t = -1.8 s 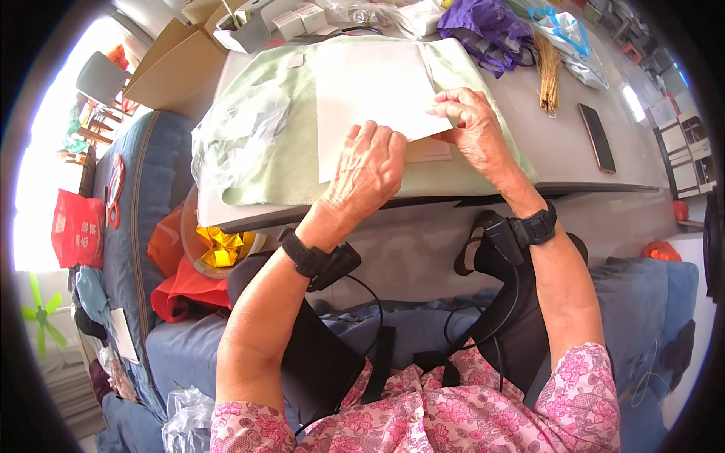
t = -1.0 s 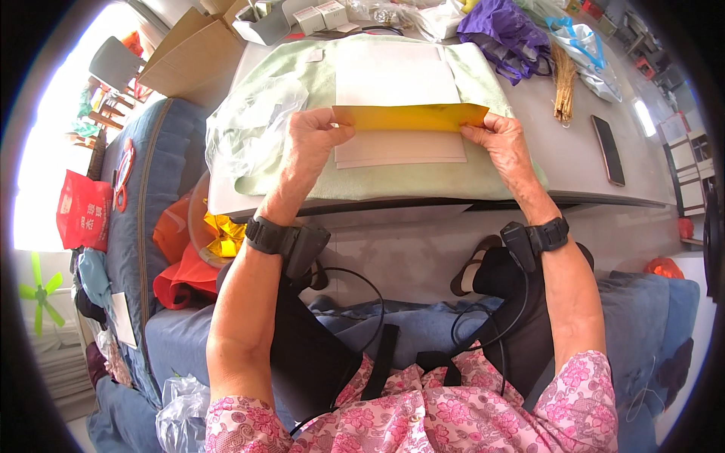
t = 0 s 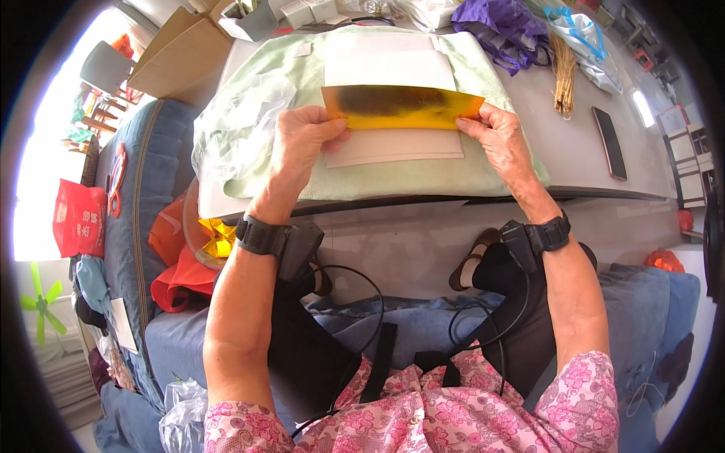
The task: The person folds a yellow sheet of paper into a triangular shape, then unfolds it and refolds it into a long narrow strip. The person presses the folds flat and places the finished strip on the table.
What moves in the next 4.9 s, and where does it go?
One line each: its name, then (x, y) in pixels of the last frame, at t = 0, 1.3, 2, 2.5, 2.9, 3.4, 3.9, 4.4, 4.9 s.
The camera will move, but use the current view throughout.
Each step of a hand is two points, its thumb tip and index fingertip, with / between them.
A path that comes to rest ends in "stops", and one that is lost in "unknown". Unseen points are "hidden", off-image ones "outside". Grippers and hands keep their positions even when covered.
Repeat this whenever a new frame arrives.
left hand: (345, 119)/(344, 121) (337, 122)/(326, 134) (336, 126)/(328, 131) (342, 133)/(332, 134) (341, 131)/(333, 133) (352, 127)/(345, 127) (346, 127)/(338, 127) (343, 120)/(336, 120) (339, 122)/(331, 124)
right hand: (456, 118)/(466, 127) (451, 115)/(465, 98) (454, 106)/(461, 83) (410, 147)/(409, 109) (402, 147)/(403, 112) (414, 144)/(414, 116) (404, 146)/(403, 112) (403, 137)/(401, 108) (395, 146)/(397, 106)

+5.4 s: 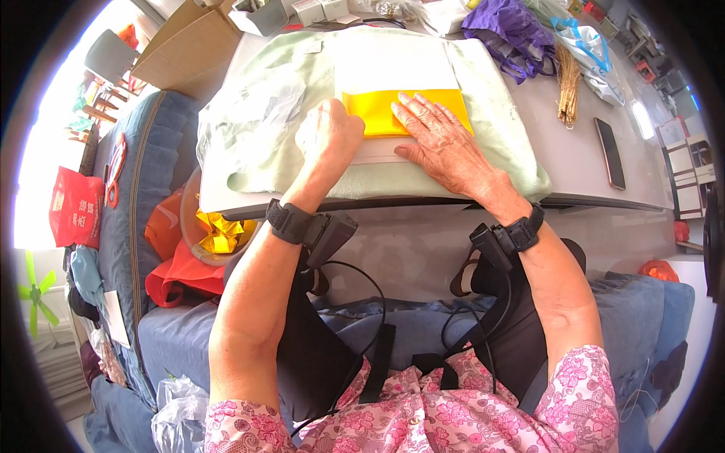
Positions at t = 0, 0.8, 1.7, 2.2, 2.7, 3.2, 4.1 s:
left hand: (346, 120)/(336, 122) (344, 118)/(335, 121) (338, 120)/(330, 122) (337, 122)/(329, 123) (337, 124)/(324, 128) (346, 124)/(328, 129) (412, 146)/(393, 110)

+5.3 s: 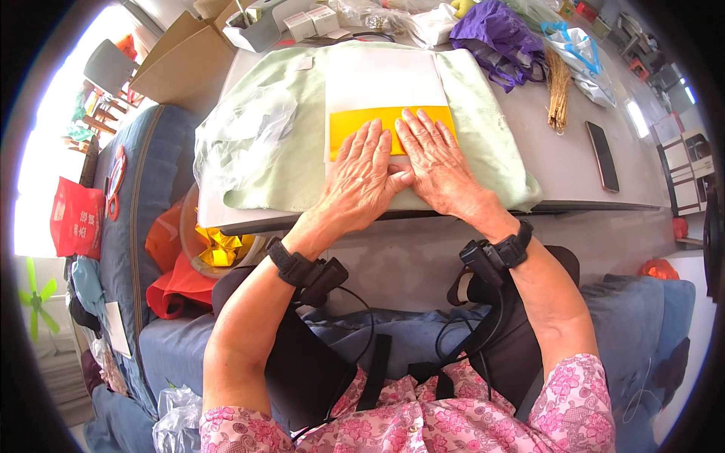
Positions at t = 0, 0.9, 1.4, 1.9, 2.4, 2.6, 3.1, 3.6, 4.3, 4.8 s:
left hand: (409, 175)/(383, 131) (408, 176)/(384, 129) (411, 181)/(382, 131) (409, 181)/(382, 132) (405, 181)/(380, 133) (406, 181)/(380, 133) (407, 181)/(384, 131) (387, 201)/(358, 147) (346, 184)/(316, 144) (351, 149)/(342, 129)
right hand: (403, 168)/(404, 123) (401, 167)/(397, 128) (395, 148)/(396, 127) (410, 145)/(410, 110) (453, 146)/(455, 107) (473, 139)/(477, 102) (418, 172)/(411, 146) (418, 174)/(412, 149) (416, 160)/(412, 146) (414, 150)/(414, 145)

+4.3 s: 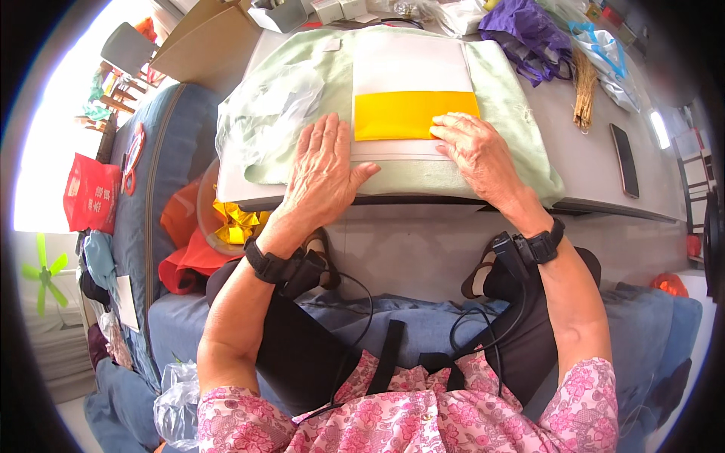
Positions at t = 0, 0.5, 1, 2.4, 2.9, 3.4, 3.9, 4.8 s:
yellow-gold foil paper sheet with white back: (416, 116) (414, 116) (415, 112) (416, 115) (413, 129) (413, 131) (414, 126) (418, 127)
left hand: (370, 165)/(342, 123) (378, 130)/(369, 110) (395, 117)/(391, 94) (389, 100)/(389, 97) (387, 120)/(386, 120) (380, 131)/(379, 132) (382, 128)/(381, 125) (362, 128)/(360, 126)
right hand: (442, 146)/(438, 131) (440, 136)/(440, 131) (438, 125)/(442, 112) (445, 122)/(446, 99) (444, 122)/(448, 120) (443, 133)/(445, 127) (445, 128)/(444, 122) (473, 136)/(473, 129)

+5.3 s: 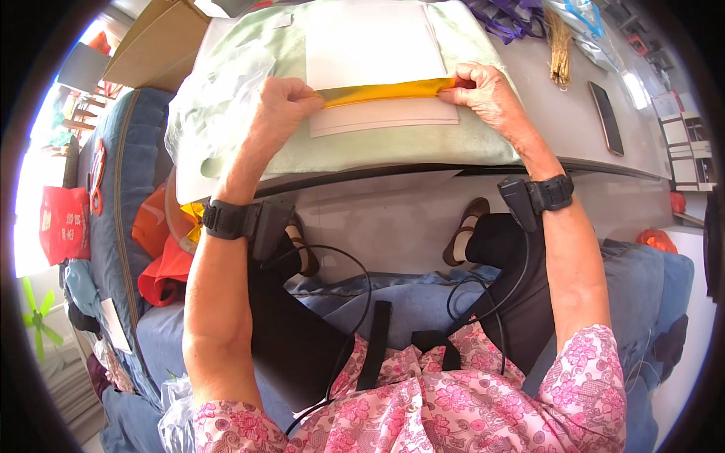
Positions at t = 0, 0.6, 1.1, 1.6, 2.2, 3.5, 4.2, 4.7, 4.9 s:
right hand: (441, 95)/(442, 88) (440, 95)/(445, 88) (443, 89)/(453, 91) (443, 87)/(447, 84) (443, 87)/(459, 89) (444, 91)/(452, 89) (443, 93)/(449, 91) (447, 92)/(459, 90) (447, 92)/(457, 90)

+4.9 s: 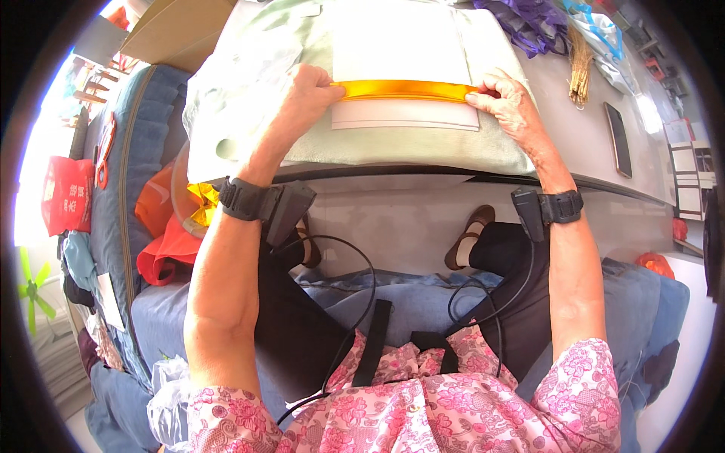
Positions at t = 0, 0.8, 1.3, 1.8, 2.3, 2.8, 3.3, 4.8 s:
right hand: (470, 98)/(479, 97) (469, 97)/(482, 97) (467, 98)/(480, 92) (465, 95)/(483, 93) (467, 97)/(479, 96) (468, 97)/(485, 90) (469, 94)/(466, 86) (408, 131)/(424, 80)

